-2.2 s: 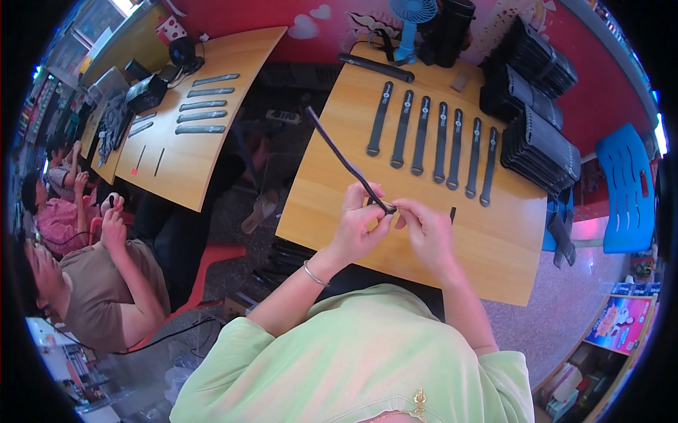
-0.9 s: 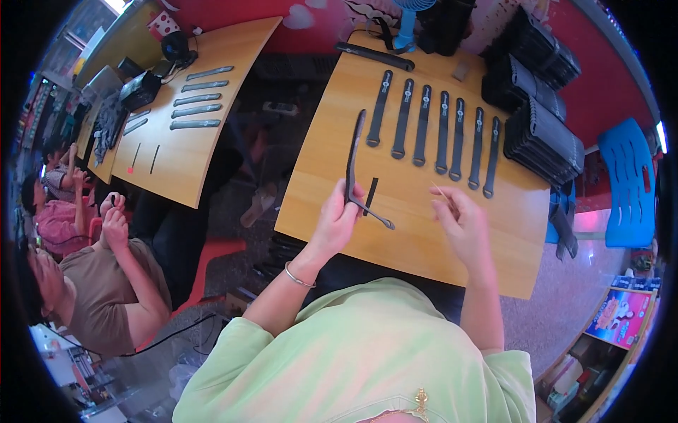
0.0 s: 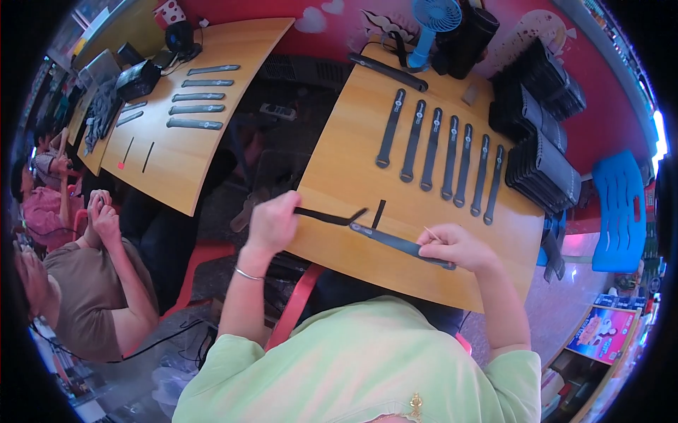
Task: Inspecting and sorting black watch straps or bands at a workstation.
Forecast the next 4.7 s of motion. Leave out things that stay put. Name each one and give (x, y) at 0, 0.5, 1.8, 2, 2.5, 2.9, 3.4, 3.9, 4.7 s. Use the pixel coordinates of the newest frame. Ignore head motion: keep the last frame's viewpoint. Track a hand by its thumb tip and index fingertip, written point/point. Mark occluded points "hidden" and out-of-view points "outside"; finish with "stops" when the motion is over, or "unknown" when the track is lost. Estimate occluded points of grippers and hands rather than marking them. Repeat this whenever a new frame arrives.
black strap with white logo: (323, 217) (231, 172) (293, 173) (321, 179) (362, 187) (364, 187) (354, 194) (349, 219) (358, 224)
black strap with white logo: (403, 245) (435, 177) (369, 114) stops
thin wooden stick: (432, 235) (481, 178) (405, 204) (390, 209) (427, 230) (431, 232) (445, 240) (439, 239) (414, 222)
left hand: (298, 209)/(303, 201) (236, 193)/(243, 185) (295, 176)/(312, 172) (322, 177)/(338, 176) (402, 214)/(399, 203) (408, 210)/(403, 202) (413, 216)/(408, 206) (409, 213)/(407, 205) (410, 209)/(402, 196)
right hand: (419, 249)/(418, 251) (461, 192)/(467, 199) (357, 185)/(355, 162) (376, 229)/(375, 210) (423, 235)/(422, 225) (440, 244)/(437, 224) (440, 244)/(438, 227) (429, 238)/(433, 233) (416, 227)/(413, 226)

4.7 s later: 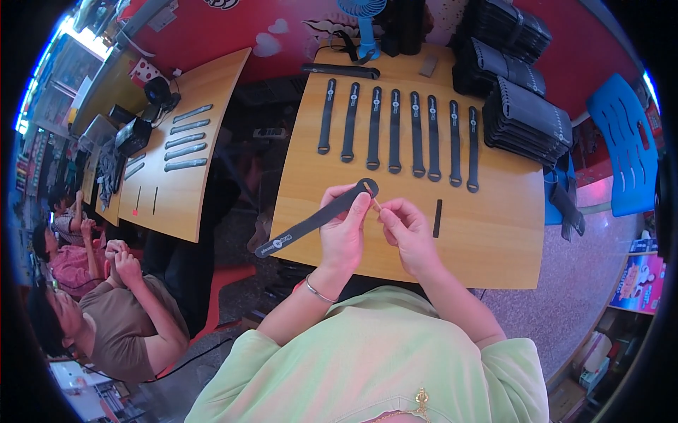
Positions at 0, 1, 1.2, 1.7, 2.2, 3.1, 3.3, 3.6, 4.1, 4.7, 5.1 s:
black strap with white logo: (318, 219) (313, 220) (308, 216) (312, 179) (332, 160) (323, 167) (324, 163) (316, 169) (314, 169) (314, 195) (337, 191)
thin wooden stick: (378, 206) (373, 189) (368, 193) (374, 198) (382, 206) (381, 209) (383, 210) (380, 213) (378, 210) (382, 207) (385, 205)
left hand: (366, 195)/(356, 184) (369, 194)/(362, 187) (366, 192)/(359, 186) (375, 198)/(346, 186) (373, 204)/(368, 203) (375, 208)/(370, 210) (377, 209)/(370, 211) (376, 209)/(368, 211) (373, 210)/(368, 213) (371, 235)/(364, 237) (373, 222)/(372, 208)
right hand: (380, 211)/(378, 211) (392, 205)/(373, 187) (396, 201)/(373, 185) (383, 207)/(381, 200) (386, 210)/(385, 206) (386, 215)/(381, 209) (385, 214)/(379, 209) (384, 222)/(375, 209) (385, 216)/(378, 206) (392, 204)/(385, 197) (409, 220)/(396, 208)

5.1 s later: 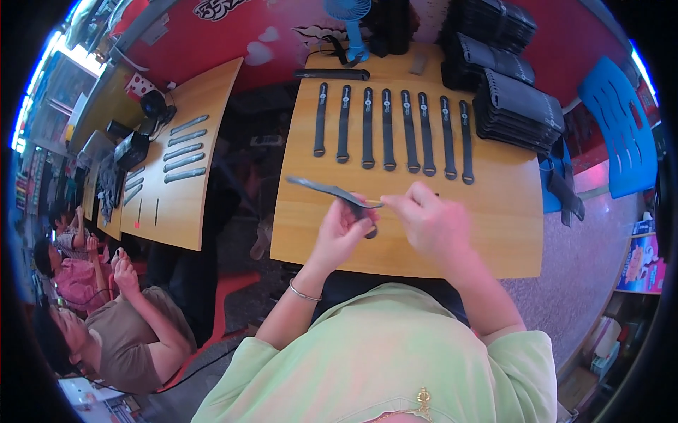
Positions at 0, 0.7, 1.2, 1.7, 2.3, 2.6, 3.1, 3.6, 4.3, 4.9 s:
black strap with white logo: (334, 191) (308, 200) (278, 200) (281, 204) (279, 201) (281, 202) (282, 202) (284, 202) (298, 201) (296, 202)
thin wooden stick: (381, 202) (514, 169) (515, 182) stops
left hand: (371, 219)/(369, 206) (328, 205)/(335, 194) (300, 201)/(301, 193) (300, 201)/(305, 195) (298, 197)/(302, 191) (296, 197)/(300, 191) (300, 201)/(303, 195) (303, 204)/(305, 197) (316, 202)/(318, 197) (316, 201)/(320, 195)
right hand: (406, 215)/(392, 204) (507, 168)/(507, 163) (403, 261)/(385, 252) outside outside outside outside outside outside unknown

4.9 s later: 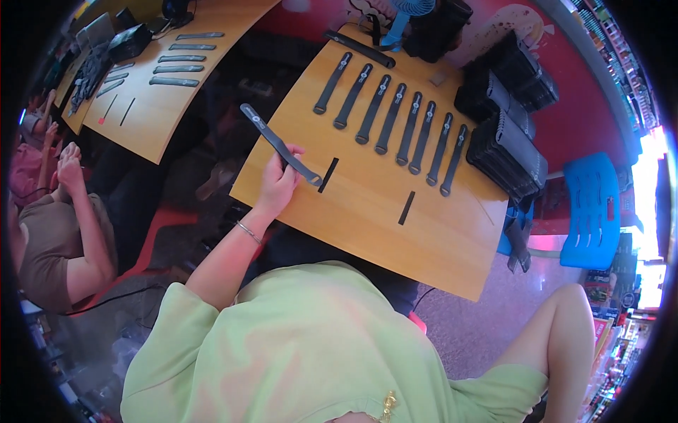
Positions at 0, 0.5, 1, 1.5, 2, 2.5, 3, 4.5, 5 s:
black strap with white logo: (280, 147) (280, 147) (278, 147) (384, 189) (473, 267) (470, 293) (404, 206) (373, 177) (372, 177)
black strap with white logo: hidden hidden hidden hidden (484, 275) (492, 290) (483, 264) (461, 236) (461, 236)
left hand: (301, 153)/(305, 149) (300, 153)/(305, 150) (299, 153)/(304, 150) (374, 205)/(383, 201) (465, 266)/(456, 280) (457, 288)/(447, 300) (390, 214)/(391, 232) (335, 158)/(338, 155) (334, 158)/(336, 152)

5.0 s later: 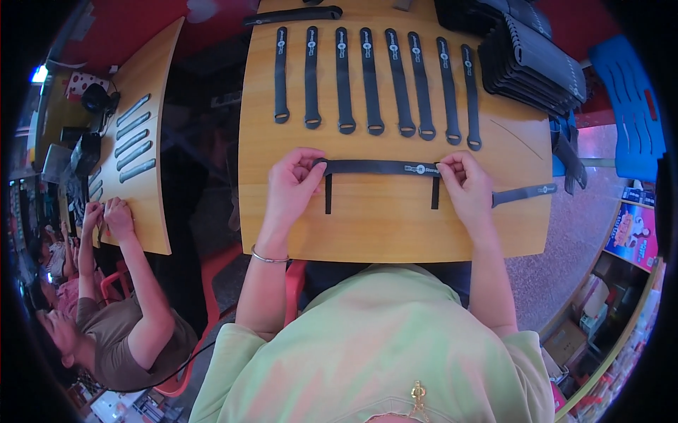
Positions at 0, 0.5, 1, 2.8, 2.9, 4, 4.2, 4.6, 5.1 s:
black strap with white logo: (509, 196) (509, 196) (509, 196) (416, 227) (412, 226) (390, 213) (382, 194) (380, 173) (381, 174)
left hand: (326, 163)/(324, 153) (327, 161)/(325, 153) (327, 162)/(326, 153) (407, 236)/(409, 217) (403, 234)/(405, 218) (351, 213)/(356, 207) (331, 197)/(338, 192) (321, 174)/(322, 166) (318, 169)/(318, 165)
right hand: (441, 166)/(446, 163) (442, 165)/(448, 163) (442, 166)/(447, 162) (438, 227)/(444, 214) (436, 220)/(442, 206) (441, 211)/(438, 199) (444, 198)/(436, 189) (449, 177)/(443, 167) (446, 176)/(448, 169)

